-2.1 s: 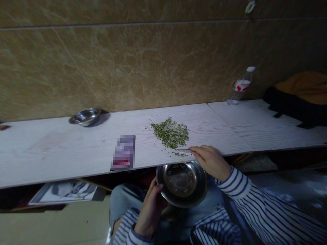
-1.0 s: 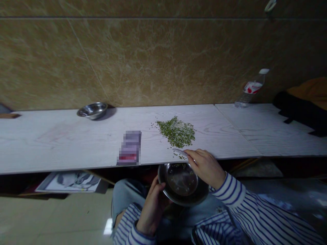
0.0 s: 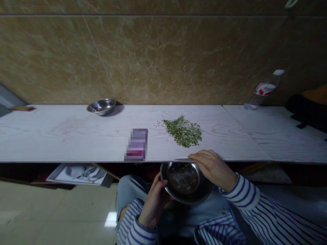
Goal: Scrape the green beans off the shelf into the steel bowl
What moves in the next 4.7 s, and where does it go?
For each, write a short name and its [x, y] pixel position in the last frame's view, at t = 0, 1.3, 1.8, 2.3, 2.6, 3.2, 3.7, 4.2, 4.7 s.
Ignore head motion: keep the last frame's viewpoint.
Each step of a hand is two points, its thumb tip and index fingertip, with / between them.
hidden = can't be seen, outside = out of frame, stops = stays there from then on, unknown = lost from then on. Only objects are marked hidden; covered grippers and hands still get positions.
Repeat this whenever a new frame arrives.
large steel bowl: [185, 181] [187, 181] [185, 182] [184, 182] [180, 182] [177, 181] [180, 182] stops
small knife: [186, 159] [186, 135] [182, 125] [181, 126] [175, 110] [157, 115] [161, 131] [171, 113] [165, 119]
pile of green beans: [183, 131] [179, 128] [178, 130] [177, 130] [180, 132] [177, 133] stops
left hand: [166, 179]/[166, 170] [168, 177]/[168, 170] [165, 178]/[165, 169] [164, 178]/[164, 170] [161, 179]/[160, 172] [157, 179]/[157, 172] [161, 181]/[160, 173] stops
right hand: [195, 159]/[188, 157] [193, 136]/[187, 134] [186, 126]/[181, 125] [186, 127]/[181, 126] [179, 111]/[176, 111] [161, 115]/[159, 116] [167, 127]/[163, 130] [176, 115]/[173, 115] [169, 118]/[166, 119]

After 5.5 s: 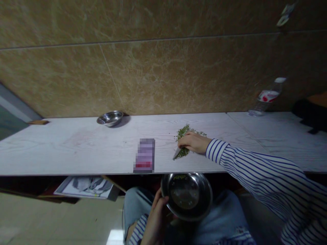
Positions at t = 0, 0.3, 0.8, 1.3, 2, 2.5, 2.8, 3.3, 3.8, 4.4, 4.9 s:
small knife: [178, 152] [182, 152] [172, 127] [173, 142] [185, 153] [192, 154] [185, 159] [186, 161] [185, 162] stops
pile of green beans: [186, 139] [187, 139] [187, 145] [186, 148] [188, 143] [193, 143] stops
right hand: [183, 146]/[179, 149] [187, 146]/[182, 150] [178, 127]/[174, 127] [180, 138]/[175, 140] [195, 147]/[186, 150] [201, 156]/[194, 152] [195, 163]/[187, 158] [196, 167]/[188, 161] [196, 169]/[189, 162] [196, 170]/[189, 164] [194, 171]/[187, 165]

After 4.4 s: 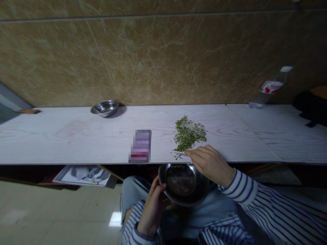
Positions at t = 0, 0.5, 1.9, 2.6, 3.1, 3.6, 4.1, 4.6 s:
small knife: [181, 152] [180, 155] [184, 151] [185, 150] [182, 151] [185, 152] [189, 157] [186, 162]
right hand: [192, 160]/[185, 154] [190, 161]/[183, 155] [193, 158]/[186, 152] [194, 158]/[187, 151] [192, 159]/[186, 153] [195, 160]/[188, 153] [200, 165]/[193, 159] [197, 169]/[190, 163]

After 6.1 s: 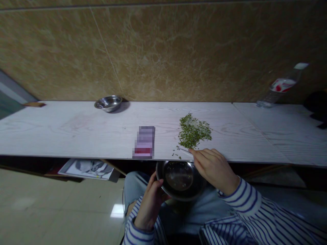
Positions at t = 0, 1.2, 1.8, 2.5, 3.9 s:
large steel bowl: [181, 179] [183, 188] [185, 184] [181, 183] [178, 183]
small knife: [186, 150] [180, 160] [188, 153] [190, 147] [183, 149]
left hand: [162, 178]/[162, 169] [162, 187]/[162, 175] [166, 185]/[165, 174] [162, 184]/[162, 174] [159, 184]/[158, 173]
right hand: [196, 159]/[189, 151] [191, 164]/[183, 157] [198, 159]/[191, 152] [198, 154]/[193, 148] [193, 155]/[186, 149]

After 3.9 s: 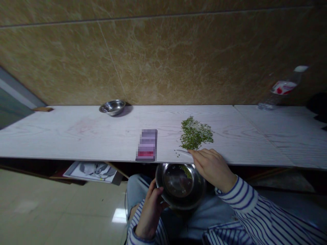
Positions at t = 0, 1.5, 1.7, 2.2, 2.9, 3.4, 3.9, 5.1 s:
large steel bowl: [180, 186] [192, 181] [193, 180] [192, 179] [193, 183] stops
small knife: [185, 152] [212, 142] [212, 138] [205, 132] [199, 136] [199, 135] [203, 130] [202, 130]
left hand: [162, 186]/[160, 176] [179, 186]/[175, 174] [179, 181]/[174, 170] [175, 177]/[172, 166] [175, 183]/[172, 171] [175, 179]/[171, 169] [178, 180]/[173, 170] [178, 184]/[172, 173]
right hand: [195, 158]/[188, 152] [219, 149]/[214, 142] [219, 143]/[213, 137] [211, 135]/[206, 130] [206, 139]/[199, 135] [206, 139]/[200, 135] [211, 135]/[204, 131] [209, 135]/[203, 131]

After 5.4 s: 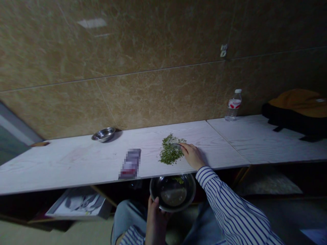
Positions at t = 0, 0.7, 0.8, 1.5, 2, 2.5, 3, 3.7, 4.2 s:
small knife: [177, 145] [177, 144] [177, 144] [177, 144] [176, 145] [173, 151] [171, 152] [168, 163] [171, 152]
right hand: [182, 147]/[178, 144] [183, 147]/[178, 143] [183, 147]/[178, 144] [183, 147]/[179, 144] [182, 148]/[178, 145] [178, 154]/[173, 152] [177, 155]/[172, 152] [175, 162]/[170, 161] [177, 153]/[174, 151]

